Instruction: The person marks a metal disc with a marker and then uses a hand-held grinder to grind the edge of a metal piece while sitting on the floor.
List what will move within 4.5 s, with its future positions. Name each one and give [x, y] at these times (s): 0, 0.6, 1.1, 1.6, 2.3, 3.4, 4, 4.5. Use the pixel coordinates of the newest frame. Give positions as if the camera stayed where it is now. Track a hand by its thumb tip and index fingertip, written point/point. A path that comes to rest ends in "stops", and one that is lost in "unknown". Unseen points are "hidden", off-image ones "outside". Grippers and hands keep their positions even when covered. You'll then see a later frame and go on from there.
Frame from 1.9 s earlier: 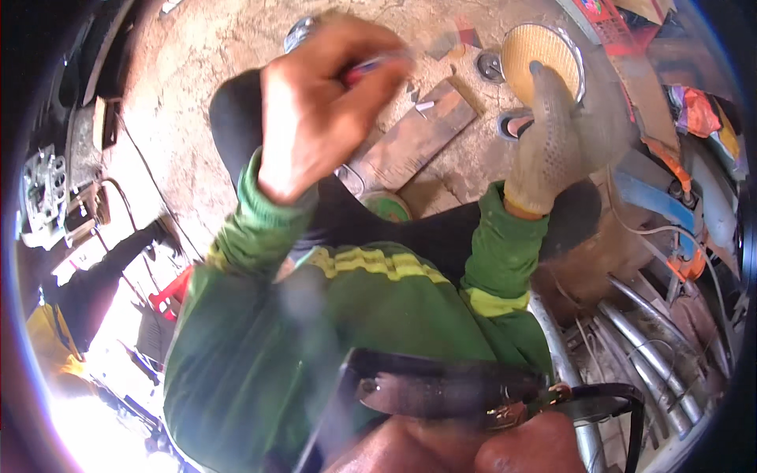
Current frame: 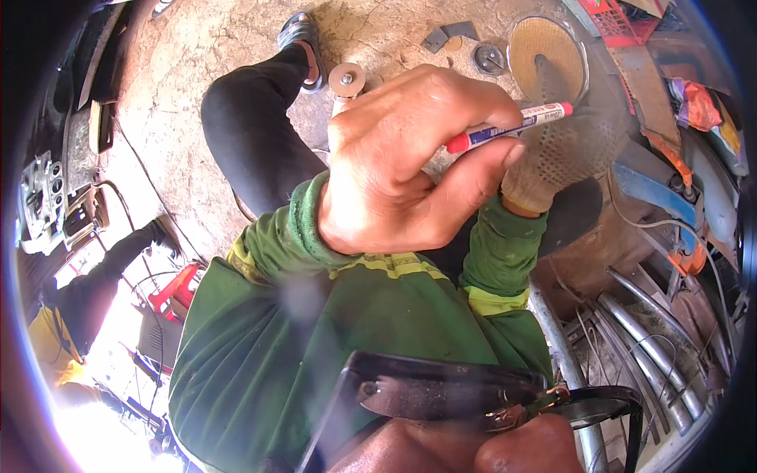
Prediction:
white marker with red ends: [511, 123] [495, 83] outside [483, 13] outside [429, 47] [411, 28] [355, 32]
yellow abrasive disc: [545, 61] [535, 59] [530, 63] [476, 104] [479, 87] [504, 61] [510, 65] [551, 63]
grey metal disc: [550, 59] [540, 55] [537, 57] [480, 87] [484, 72] [512, 55] [518, 60] [547, 58]
left hand: [496, 141]/[504, 111] [488, 100]/[493, 69] [436, 0]/outside [491, 80]/[477, 5] [463, 62]/outside [402, 57]/[399, 32] [374, 34]/[370, 9] [321, 46]/[322, 30]
right hand: [545, 75]/[564, 65] [524, 77]/[562, 61] [527, 71]/[557, 60] [480, 102]/[490, 74] [491, 85]/[515, 25] [497, 70]/[527, 59] [501, 73]/[533, 63] [537, 97]/[554, 69]

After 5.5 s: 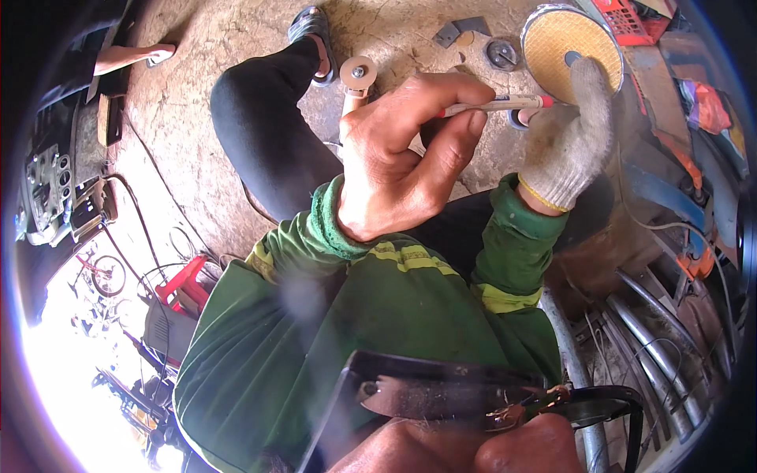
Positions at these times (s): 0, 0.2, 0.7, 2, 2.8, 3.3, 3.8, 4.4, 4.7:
white marker with red ends: [499, 104] [500, 107] [496, 103] [399, 88] [445, 57] [432, 108] [400, 84] [420, 65] [431, 72]
yellow abrasive disc: [571, 58] [572, 57] [575, 59] [571, 57] [575, 60] [570, 56] [449, 94] [462, 108] [473, 109]
grey metal disc: [570, 52] [570, 52] [571, 54] [562, 49] [566, 52] [562, 53] [485, 86] [453, 103] [460, 102]
left hand: [475, 116]/[479, 92] [474, 117]/[479, 93] [472, 114]/[477, 90] [382, 94]/[360, 83] [424, 85]/[406, 64] [415, 126]/[402, 111] [381, 102]/[376, 97] [406, 75]/[405, 71] [418, 84]/[415, 81]
right hand: [579, 87]/[583, 62] [585, 84]/[588, 58] [558, 92]/[586, 66] [538, 97]/[578, 62] [543, 99]/[581, 64] [546, 92]/[571, 57] [451, 93]/[453, 96] [470, 108]/[469, 116] [483, 114]/[483, 119]

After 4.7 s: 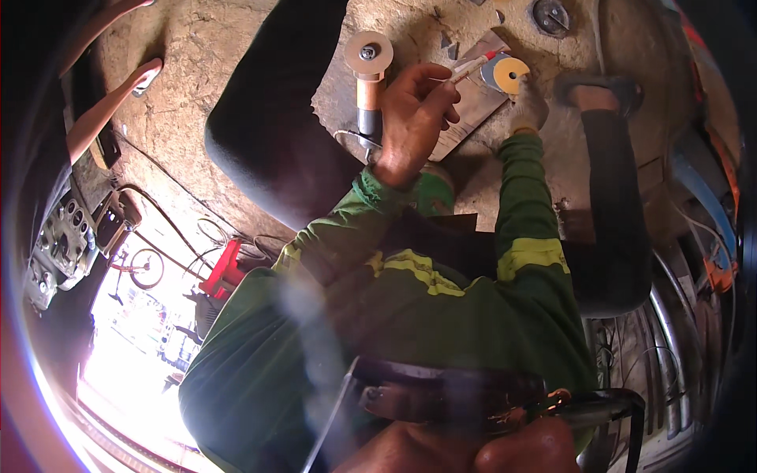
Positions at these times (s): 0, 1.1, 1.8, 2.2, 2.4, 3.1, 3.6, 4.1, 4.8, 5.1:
white marker with red ends: [468, 66] [482, 82] [498, 135] [596, 139] [589, 128] [564, 117] [543, 127] [429, 125] [329, 180] [298, 200]
yellow abrasive disc: [512, 74] [547, 52] stops
small whitish marker cap: [463, 67] [463, 67] [463, 67] [463, 67] [445, 51] [564, 91] [542, 145] hidden hidden hidden
left hand: [452, 88]/[447, 77] [469, 96]/[463, 86] [478, 156]/[472, 146] [472, 95]/[463, 84] [466, 72]/[458, 60] [560, 84]/[552, 63] [552, 135]/[542, 118] [419, 164]/[412, 145] [346, 225]/[348, 216] [337, 239]/[340, 241]
right hand: [523, 78]/[522, 80] [505, 91]/[484, 82] [499, 125]/[493, 117] [584, 139]/[584, 119] [578, 136]/[586, 113] [562, 139]/[578, 116] [542, 156]/[553, 136] [494, 154]/[492, 118] [464, 147]/[463, 118] [465, 147]/[463, 121]

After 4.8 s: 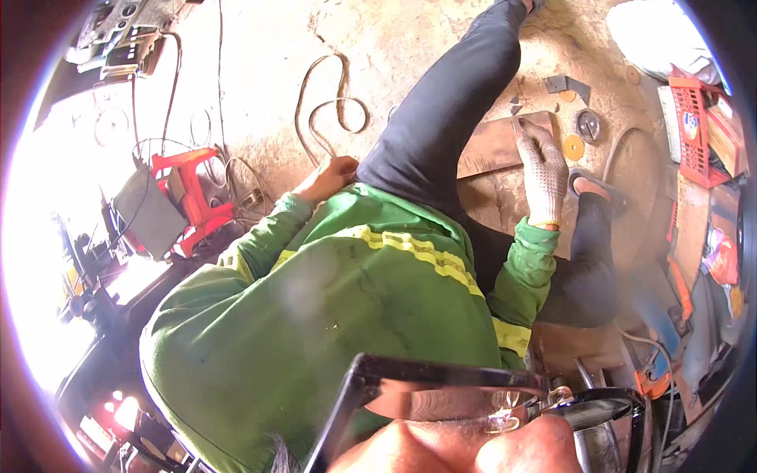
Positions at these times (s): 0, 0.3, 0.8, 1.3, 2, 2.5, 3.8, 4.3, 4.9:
white marker with red ends: [447, 81] [408, 77] [346, 77] [543, 87] [531, 92] [539, 100] stops
orange angle grinder: [464, 84] [464, 84] [464, 84] [464, 84] [464, 84] [464, 84] hidden [445, 94] [549, 112]
left hand: [355, 172]/[360, 168] [348, 170]/[343, 178] [333, 106]/[338, 105] [535, 100]/[535, 97] [507, 100]/[508, 87] [566, 91]/[562, 90] [518, 71]/[507, 58] [444, 110]/[424, 88] [535, 147]/[522, 123]
right hand: [524, 135]/[526, 125] [523, 136]/[525, 126] [427, 140]/[431, 122] [676, 344]/[691, 341] [548, 181]/[552, 175] [539, 151]/[559, 146] [535, 175]/[552, 164] [526, 148]/[551, 133] [537, 147]/[548, 142]

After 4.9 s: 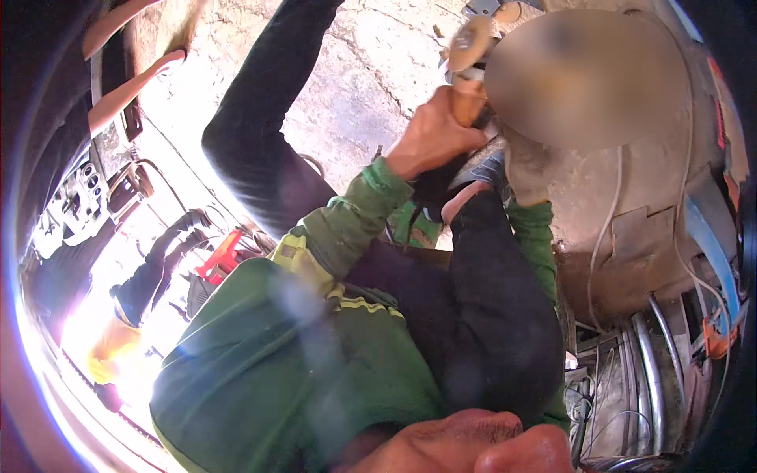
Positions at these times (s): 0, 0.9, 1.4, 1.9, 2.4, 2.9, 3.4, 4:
orange angle grinder: [465, 95] [555, 151] [698, 250] hidden hidden hidden hidden outside
left hand: [482, 138]/[458, 103] [529, 192]/[519, 146] [636, 250]/[686, 179] unknown
right hand: [496, 120]/[513, 97] [575, 163]/[556, 137] [680, 234]/[706, 183] [647, 371]/[691, 349] [603, 293]/[616, 280] [597, 283]/[608, 272] [609, 315]/[625, 310] [439, 127]/[433, 123]

